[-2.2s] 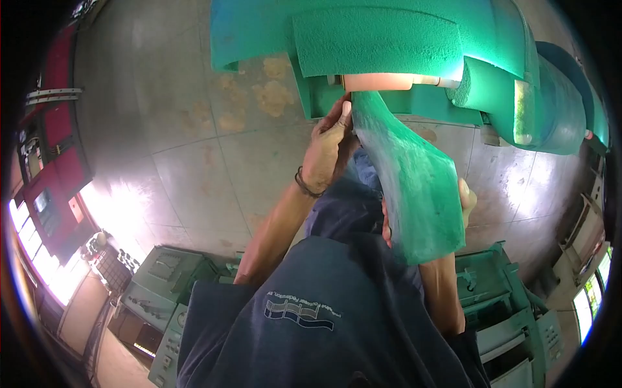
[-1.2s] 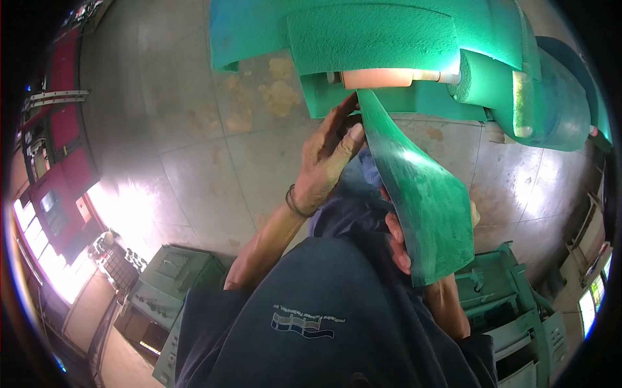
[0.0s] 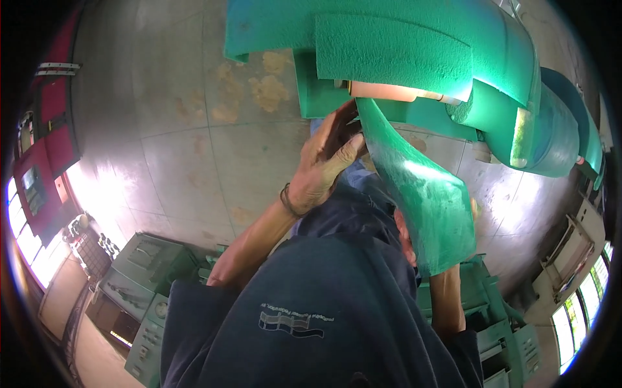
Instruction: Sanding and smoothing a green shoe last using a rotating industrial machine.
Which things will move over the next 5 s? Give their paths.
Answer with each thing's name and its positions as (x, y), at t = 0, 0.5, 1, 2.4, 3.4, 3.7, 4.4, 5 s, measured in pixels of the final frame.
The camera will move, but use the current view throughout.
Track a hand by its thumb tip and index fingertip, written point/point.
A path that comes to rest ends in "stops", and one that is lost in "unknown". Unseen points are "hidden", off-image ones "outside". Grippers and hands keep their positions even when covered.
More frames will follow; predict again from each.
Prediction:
green plastic shoe last: (421, 188) (413, 178) (411, 198) (412, 177) (369, 160) (368, 161) (328, 161) (333, 128)
left hand: (362, 139)/(358, 103) (357, 123)/(361, 99) (371, 139)/(370, 110) (370, 118)/(364, 93) (299, 133)/(363, 139) (300, 137)/(362, 141) (320, 219)/(329, 162) (354, 150)/(338, 125)
right hand: (474, 194)/(410, 192) (459, 184)/(396, 177) (454, 205)/(379, 204) (451, 177)/(383, 176) (369, 206)/(376, 162) (360, 208)/(372, 164) (381, 122)/(356, 108) (395, 110)/(368, 90)

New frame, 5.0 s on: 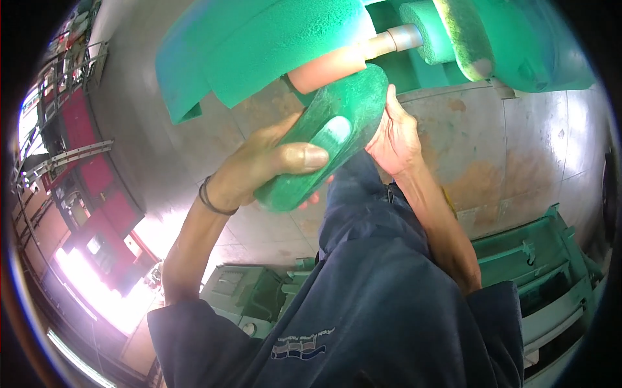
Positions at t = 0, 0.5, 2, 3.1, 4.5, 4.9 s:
green plastic shoe last: (330, 133) (329, 157) (341, 166) (346, 169) (376, 135) (383, 131)
left hand: (326, 158)/(334, 129) (314, 214)/(321, 149) (328, 240)/(327, 158) (347, 244)/(321, 151) (385, 195)/(378, 145) (397, 180)/(383, 137)
right hand: (396, 88)/(358, 80) (393, 88)/(347, 90) (392, 91)/(352, 96) (395, 92)/(353, 95) (407, 110)/(388, 117) (410, 115)/(395, 118)

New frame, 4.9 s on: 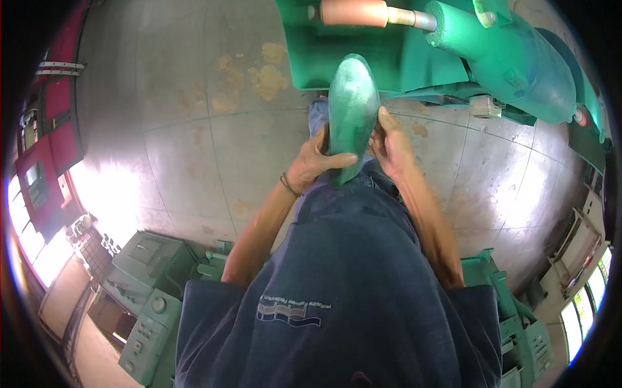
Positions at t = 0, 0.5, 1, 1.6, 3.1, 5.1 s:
green plastic shoe last: (353, 114) (339, 105) (326, 115) (331, 91) (322, 99) (312, 124)
left hand: (356, 161)/(351, 121) (311, 71)/(350, 76) (294, 71)/(342, 90) (304, 54)/(342, 60) (293, 62)/(352, 71) (277, 101)/(343, 108)
right hand: (382, 109)/(366, 109) (374, 74)/(351, 74) (369, 72)/(341, 63) (356, 71)/(336, 75) (362, 66)/(342, 71) (361, 70)/(358, 64)

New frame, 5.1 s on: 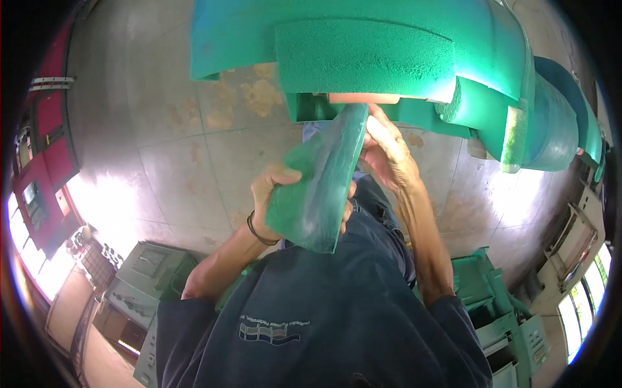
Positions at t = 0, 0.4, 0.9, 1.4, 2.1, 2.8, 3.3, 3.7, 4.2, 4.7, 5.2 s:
green plastic shoe last: (321, 182) (322, 201) (329, 200) (310, 164) (312, 184) (310, 190) (305, 174) (308, 182) (303, 169) (311, 179) (313, 167)
left hand: (289, 174)/(351, 169) (287, 213)/(350, 197) (296, 218)/(318, 197) (303, 148)/(328, 163) (284, 204)/(300, 183) (286, 194)/(303, 187) (295, 146)/(320, 165) (283, 187)/(298, 175) (284, 181)/(292, 158) (282, 202)/(293, 164) (299, 182)/(311, 163)
right hand: (369, 126)/(363, 103) (370, 150)/(372, 107) (362, 206)/(381, 111) (348, 132)/(361, 95) (336, 202)/(371, 109) (337, 195)/(375, 110) (352, 132)/(366, 100) (338, 185)/(374, 106) (347, 155)/(359, 107) (347, 182)/(368, 110) (351, 148)/(362, 107)

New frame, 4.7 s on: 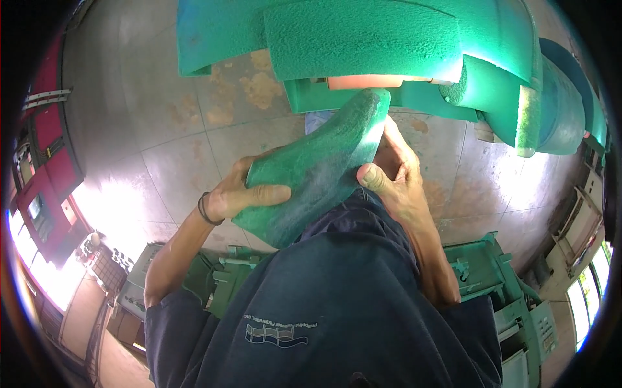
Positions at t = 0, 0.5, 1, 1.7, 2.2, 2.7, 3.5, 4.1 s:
green plastic shoe last: (316, 172) (317, 160) (328, 167) (361, 149) (357, 159) (359, 155) (311, 156) (304, 136)
left hand: (287, 197)/(297, 157) (303, 175)/(315, 155) (305, 194)/(314, 158) (339, 239)/(315, 140) (377, 225)/(341, 157) unknown
right hand: (353, 174)/(371, 98) (355, 138)/(364, 95) (356, 164)/(368, 97) (410, 154)/(383, 134) (391, 133)/(372, 146) (390, 135)/(373, 147) (315, 179)/(331, 113) (313, 145)/(321, 100)

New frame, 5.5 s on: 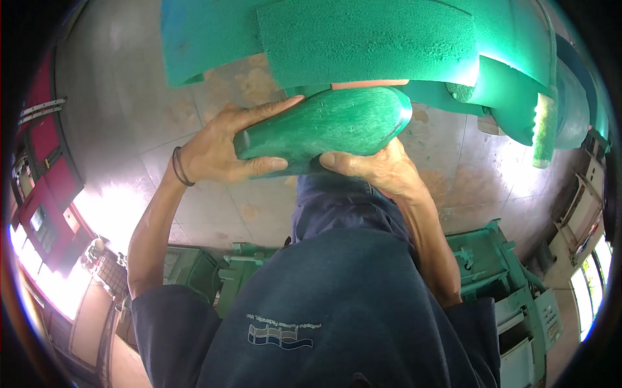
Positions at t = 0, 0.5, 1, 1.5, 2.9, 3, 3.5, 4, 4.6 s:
green plastic shoe last: (326, 129) (332, 133) (317, 137) (327, 139) (322, 132) (321, 130) (355, 160) (356, 155) (385, 170)
left hand: (281, 169)/(301, 99) (289, 180)/(306, 110) (293, 180)/(291, 122) (291, 184)/(292, 119) (289, 171)/(293, 110) (285, 172)/(292, 107) (359, 233)/(336, 163) (372, 216)/(348, 161) (331, 146)/(341, 127)
right hand: (328, 161)/(328, 135) (332, 160)/(332, 128) (322, 147)/(318, 124) (325, 158)/(323, 132) (326, 152)/(327, 112) (326, 153)/(333, 106) (374, 151)/(365, 139) (390, 132)/(369, 142) (408, 212)/(390, 172)

